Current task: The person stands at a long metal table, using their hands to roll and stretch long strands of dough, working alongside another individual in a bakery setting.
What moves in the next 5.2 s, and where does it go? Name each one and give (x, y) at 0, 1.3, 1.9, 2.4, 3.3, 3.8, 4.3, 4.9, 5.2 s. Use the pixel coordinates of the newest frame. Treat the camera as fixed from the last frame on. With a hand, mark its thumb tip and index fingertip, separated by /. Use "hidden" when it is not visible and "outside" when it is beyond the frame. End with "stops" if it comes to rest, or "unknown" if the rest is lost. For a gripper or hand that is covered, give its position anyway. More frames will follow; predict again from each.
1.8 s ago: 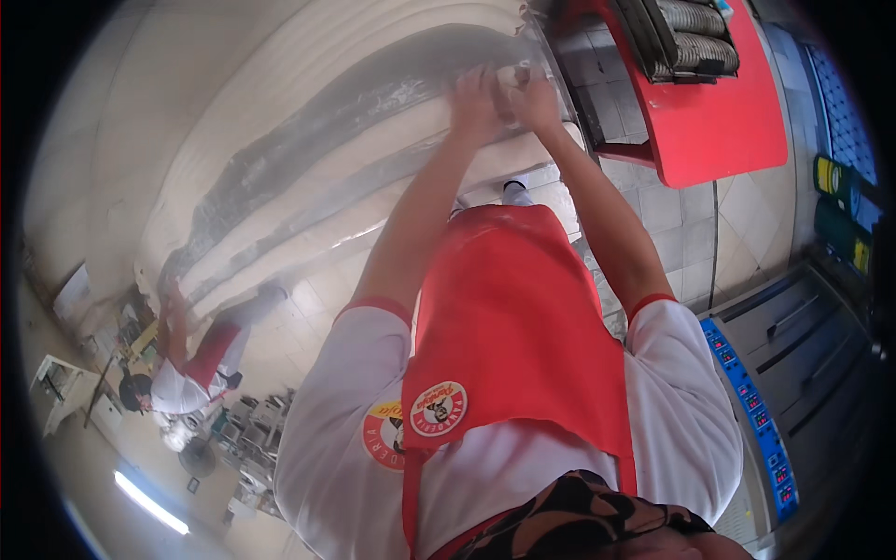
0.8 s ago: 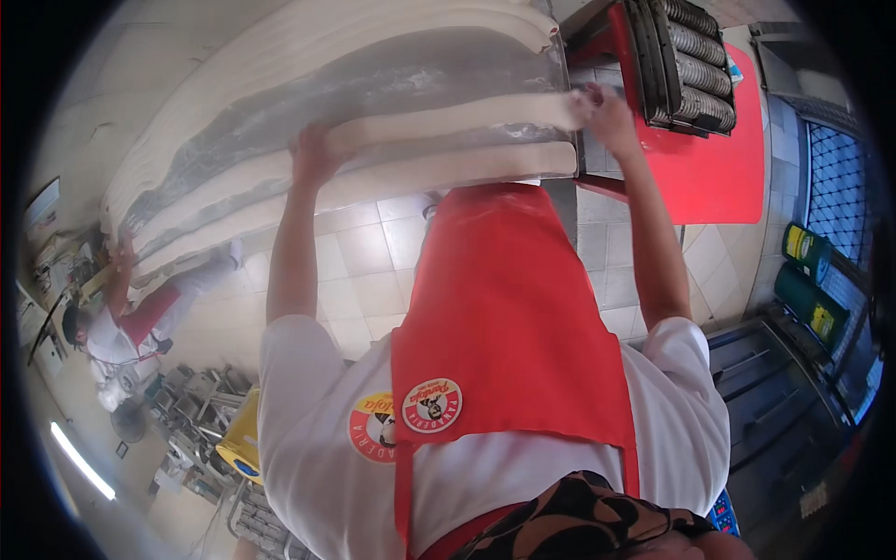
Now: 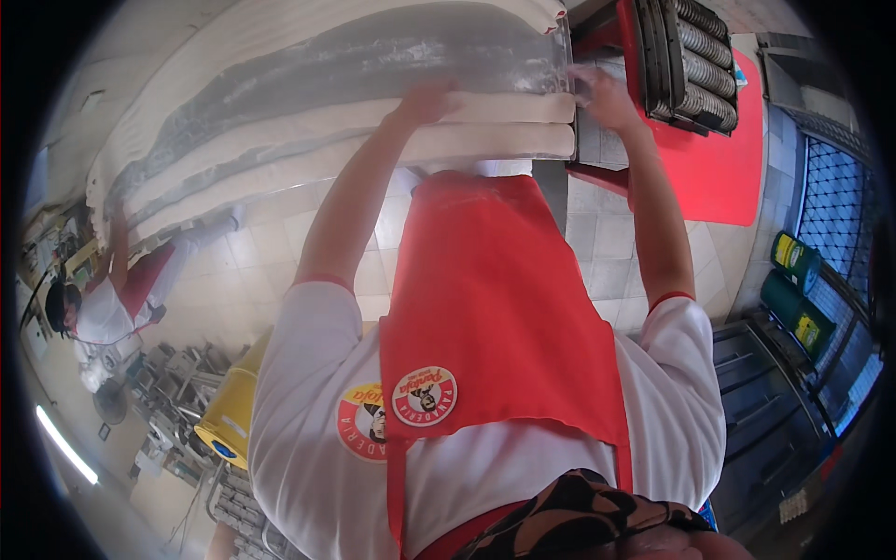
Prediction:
long thick dough strand: (350, 116) (308, 123) (305, 129) (330, 131) (275, 136) (267, 117) (263, 143) (248, 148) (239, 150)
left hand: (462, 106)/(455, 90) (404, 111)/(398, 85) (432, 117)/(404, 94) (427, 116)/(403, 87) (275, 150)/(268, 122) (313, 118)/(302, 86) (336, 134)/(333, 109) (315, 139)/(314, 121) (299, 136)/(295, 118)
right hand: (575, 104)/(565, 77) (509, 123)/(535, 95) (466, 131)/(478, 97) (510, 121)/(525, 87) (430, 127)/(447, 91) (396, 125)/(400, 91) (391, 128)/(393, 96) (400, 138)/(413, 104) (377, 138)/(386, 103)

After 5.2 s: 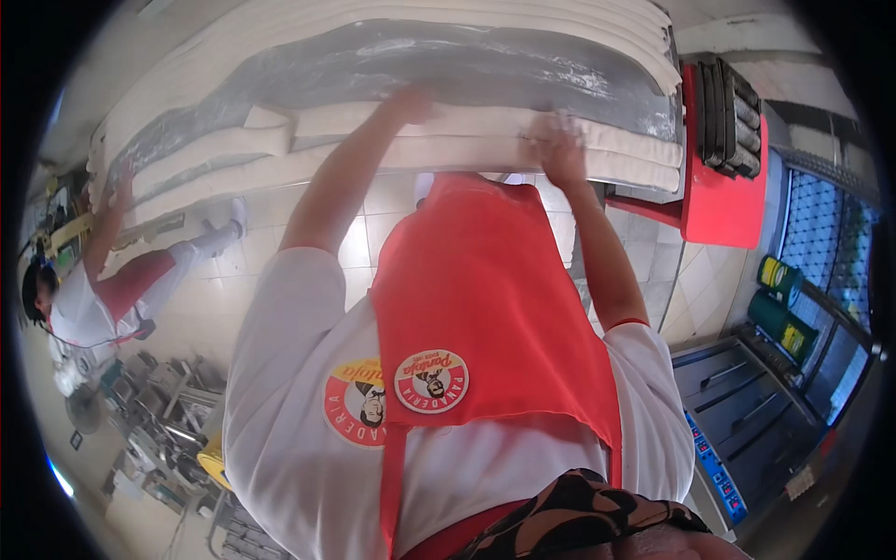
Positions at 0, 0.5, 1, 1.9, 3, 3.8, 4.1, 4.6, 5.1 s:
long thick dough strand: (357, 118) (336, 116) (361, 124) (312, 122) (342, 127) (352, 117) (349, 123) (334, 129) (295, 129)
left hand: (443, 122)/(432, 103) (414, 120)/(411, 85) (435, 134)/(433, 101) (277, 134)/(266, 119) (337, 133)/(335, 103) (339, 129)/(337, 97) (326, 135)/(322, 116) (318, 138)/(317, 121) (284, 124)/(274, 113)
right hand: (532, 146)/(547, 118) (506, 137)/(517, 109) (515, 136)/(524, 106) (377, 140)/(380, 107) (447, 153)/(474, 136) (457, 138)/(467, 110) (389, 139)/(405, 108) (403, 141)/(418, 109) (331, 143)/(335, 114)

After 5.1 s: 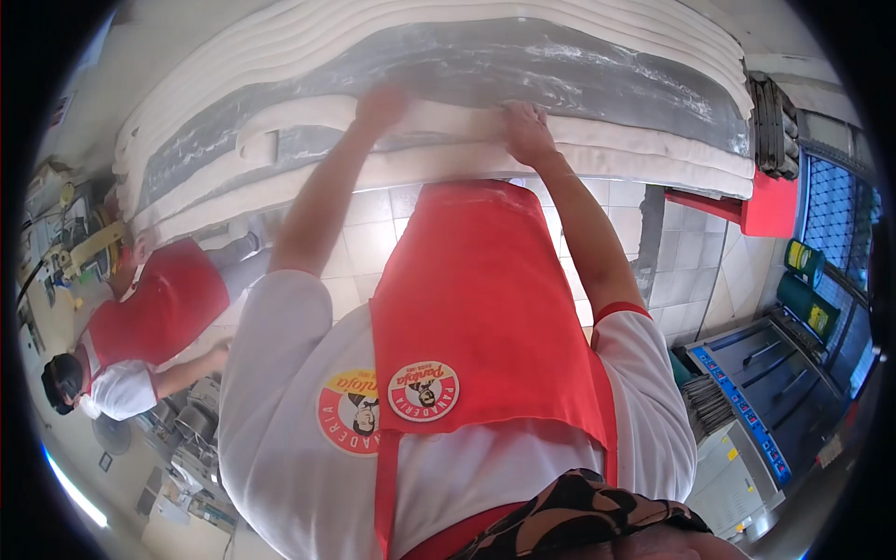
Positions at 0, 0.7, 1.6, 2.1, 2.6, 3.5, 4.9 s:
long thick dough strand: (441, 118) (437, 126) (541, 129) (510, 126) (382, 134) (416, 129) (324, 139)
left hand: (427, 111)/(406, 97) (409, 139)/(397, 113) (528, 180)/(540, 144) (502, 177)/(508, 141) (321, 138)/(315, 109) (404, 151)/(396, 115) (252, 141)/(250, 130)
right hand: (490, 137)/(493, 107) (490, 139)/(498, 109) (595, 142)/(614, 122) (622, 142)/(649, 150) (433, 152)/(462, 128) (485, 143)/(498, 110) (344, 160)/(357, 124)

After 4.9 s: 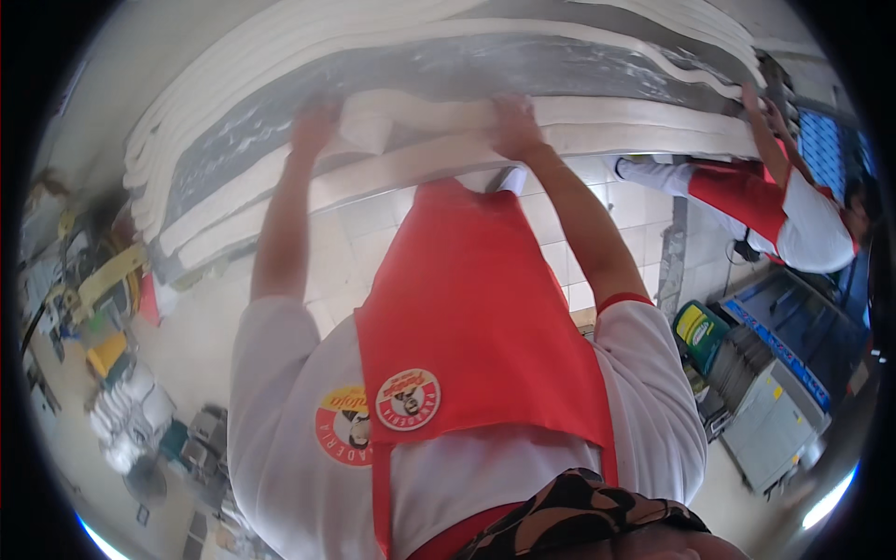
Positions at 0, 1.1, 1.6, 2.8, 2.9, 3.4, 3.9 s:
long thick dough strand: (455, 115) (435, 129) (440, 129) (445, 127) (442, 129) (418, 134) (337, 142)
left hand: (354, 112)/(349, 100) (399, 138)/(385, 124) (377, 143)/(372, 126) (436, 153)/(430, 118) (437, 148)/(429, 115) (351, 163)/(335, 140) (247, 195)/(237, 171)
right hand: (485, 138)/(497, 102) (483, 132)/(484, 107) (510, 136)/(521, 112) (455, 136)/(466, 105) (453, 138)/(461, 107) (534, 118)/(552, 98) (348, 159)/(366, 125)

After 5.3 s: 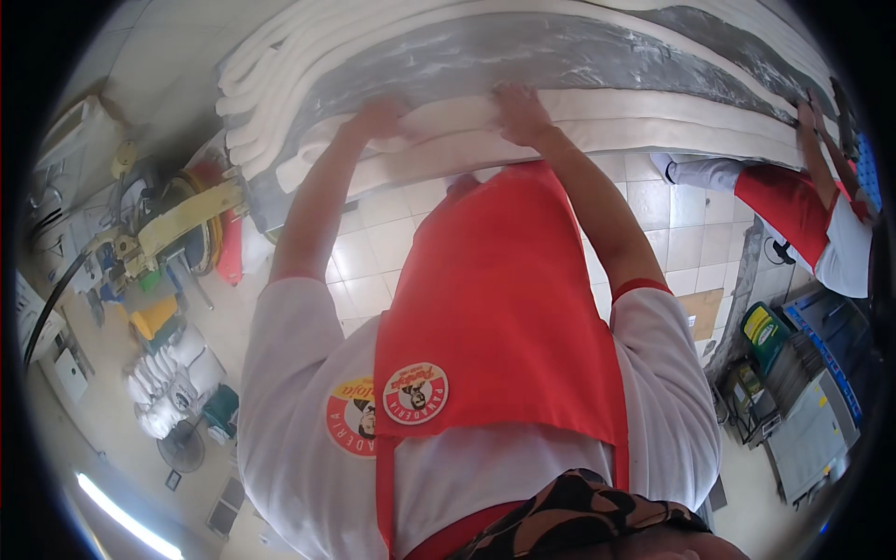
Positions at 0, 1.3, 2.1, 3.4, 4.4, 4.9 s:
long thick dough strand: (560, 105) (551, 109) (440, 124) (460, 122) (502, 111) (466, 120)
left hand: (424, 140)/(408, 115) (531, 125)/(528, 93) (292, 174)/(274, 171) (278, 102)/(264, 100) (426, 139)/(423, 101) (399, 149)/(395, 115)
right hand: (488, 127)/(489, 95) (557, 121)/(564, 89) (513, 108)/(519, 85) (530, 205)/(542, 190) (453, 131)/(451, 99) (453, 139)/(457, 102)

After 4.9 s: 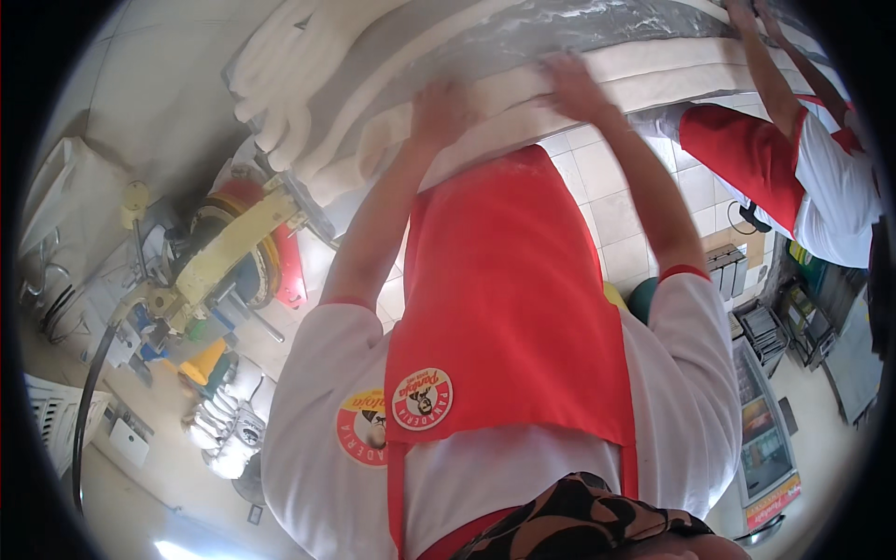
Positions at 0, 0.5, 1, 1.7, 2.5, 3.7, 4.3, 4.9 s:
long thick dough strand: (539, 80) (565, 70) (511, 91) (507, 89) (525, 82) (432, 123) (436, 125) (462, 113)
left hand: (476, 119)/(462, 84) (458, 122)/(439, 95) (454, 120)/(439, 98) (399, 159)/(394, 142) (381, 163)/(359, 145) (324, 216)/(310, 185) (327, 205)/(311, 179) (387, 197)/(356, 163)
right hand: (533, 100)/(529, 61) (498, 108)/(489, 75) (530, 99)/(527, 62) (440, 132)/(434, 94) (454, 128)/(452, 92) (371, 179)/(358, 151) (376, 181)/(370, 138) (473, 151)/(502, 116)

